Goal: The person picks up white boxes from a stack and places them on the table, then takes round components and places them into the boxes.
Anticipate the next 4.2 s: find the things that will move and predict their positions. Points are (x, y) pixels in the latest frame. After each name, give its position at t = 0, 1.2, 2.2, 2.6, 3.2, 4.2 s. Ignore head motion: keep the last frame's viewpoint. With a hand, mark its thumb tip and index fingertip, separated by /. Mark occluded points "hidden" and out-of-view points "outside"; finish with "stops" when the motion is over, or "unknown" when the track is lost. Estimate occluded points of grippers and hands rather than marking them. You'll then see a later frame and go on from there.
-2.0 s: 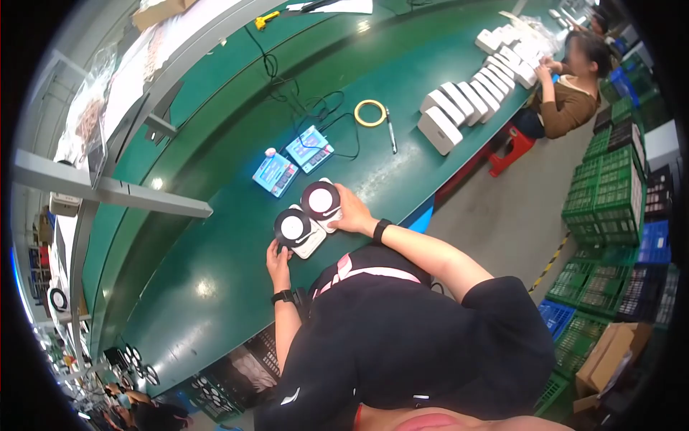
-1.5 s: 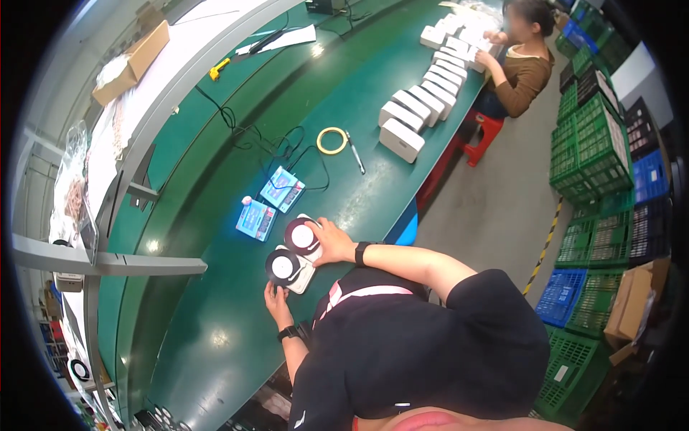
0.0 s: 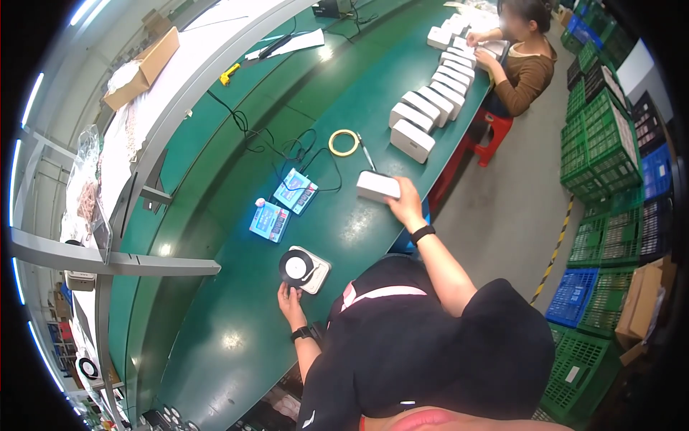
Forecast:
white record-player-style speaker with black disc: (378, 187) (407, 162) (407, 162) (404, 157) (394, 149) (398, 152)
white record-player-style speaker with black disc: (305, 269) (305, 269) (305, 269) (305, 269) (305, 269) (328, 246)
black and silver pen: (367, 154) (361, 136) (345, 186) stops
left hand: (291, 288)/(283, 282) (291, 288)/(285, 282) (287, 289)/(283, 285) (286, 288)/(282, 283) (285, 289)/(281, 284) (324, 267)/(319, 260)
right hand: (386, 198)/(394, 180) (369, 153)/(369, 135) (353, 202)/(349, 183) (410, 165)/(421, 135) (401, 159)/(413, 132) (343, 248)/(330, 226)

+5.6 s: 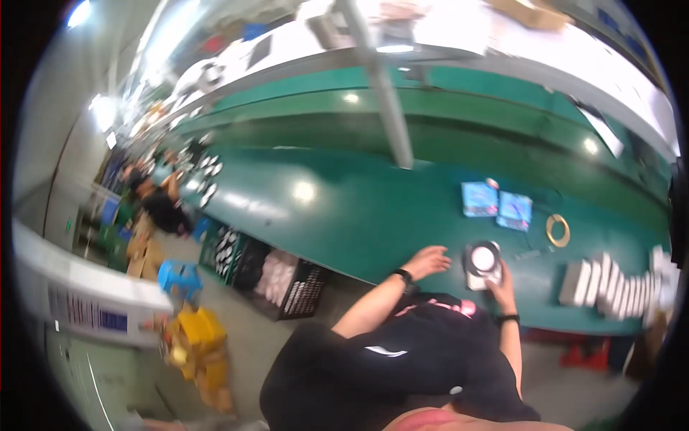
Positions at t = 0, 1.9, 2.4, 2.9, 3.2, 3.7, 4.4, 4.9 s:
white record-player-style speaker with black disc: (482, 265) hidden hidden (478, 259) (479, 259) (478, 258) (477, 258) (472, 253)

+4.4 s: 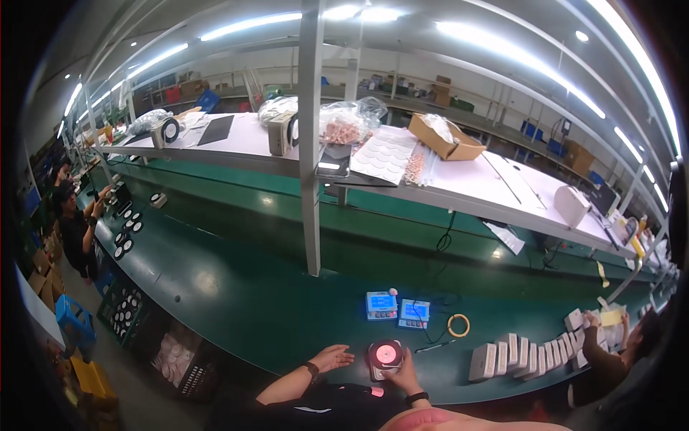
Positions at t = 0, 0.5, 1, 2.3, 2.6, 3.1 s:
white record-player-style speaker with black disc: (385, 359) (380, 354) (426, 376) (471, 359) stops
right hand: (383, 373)/(407, 348) (371, 375)/(396, 345) (428, 387)/(439, 378) (466, 370)/(481, 371) (465, 370)/(481, 370) (457, 384)/(470, 383)

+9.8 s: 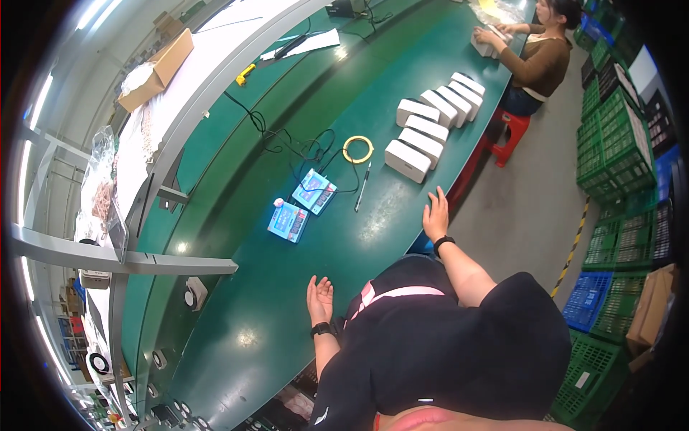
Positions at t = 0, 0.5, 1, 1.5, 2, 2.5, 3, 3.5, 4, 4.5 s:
white record-player-style speaker with black disc: (422, 145) (422, 145) (422, 142) (437, 121) (432, 108) (443, 109) stops
white record-player-style speaker with black disc: (407, 161) (407, 161) (408, 157) (427, 138) (427, 125) (437, 127) stops
white record-player-style speaker with black disc: (195, 293) (195, 293) (195, 293) (195, 293) (195, 293) (195, 293) (195, 293) (195, 293) (233, 187) (229, 171)
white record-player-style speaker with black disc: (427, 130) (427, 130) (426, 127) (433, 108) (422, 96) (432, 97) stops
white record-player-style speaker with black disc: (417, 112) (417, 112) (415, 110) (410, 95) (398, 88) (407, 83) stops
white record-player-style speaker with black disc: (439, 107) (439, 107) (439, 107) (440, 89) (423, 77) (434, 72) stops
right hand: (428, 206)/(431, 195) (413, 193)/(435, 172) (410, 169)/(431, 154) (431, 151)/(450, 134) (432, 139)/(447, 121) (412, 203)/(430, 183) (387, 200)/(413, 184) unknown

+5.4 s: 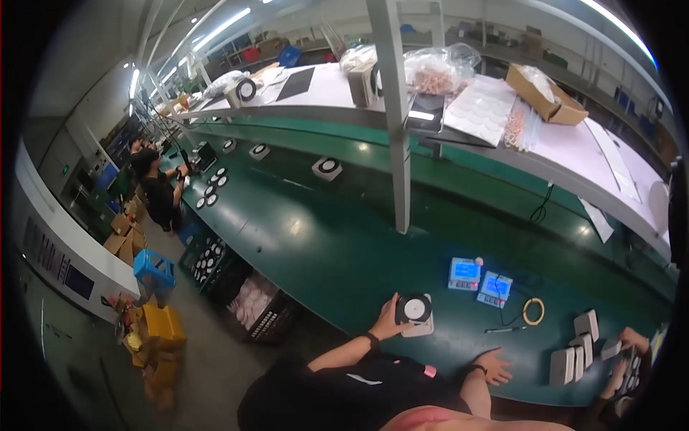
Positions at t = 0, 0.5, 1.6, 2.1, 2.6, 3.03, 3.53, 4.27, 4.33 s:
white record-player-style speaker with black disc: (415, 314) (437, 317) (442, 325) (444, 326) (446, 328) (444, 323) stops
left hand: (410, 328)/(401, 296) (397, 320)/(394, 288) (395, 319)/(393, 286) unknown

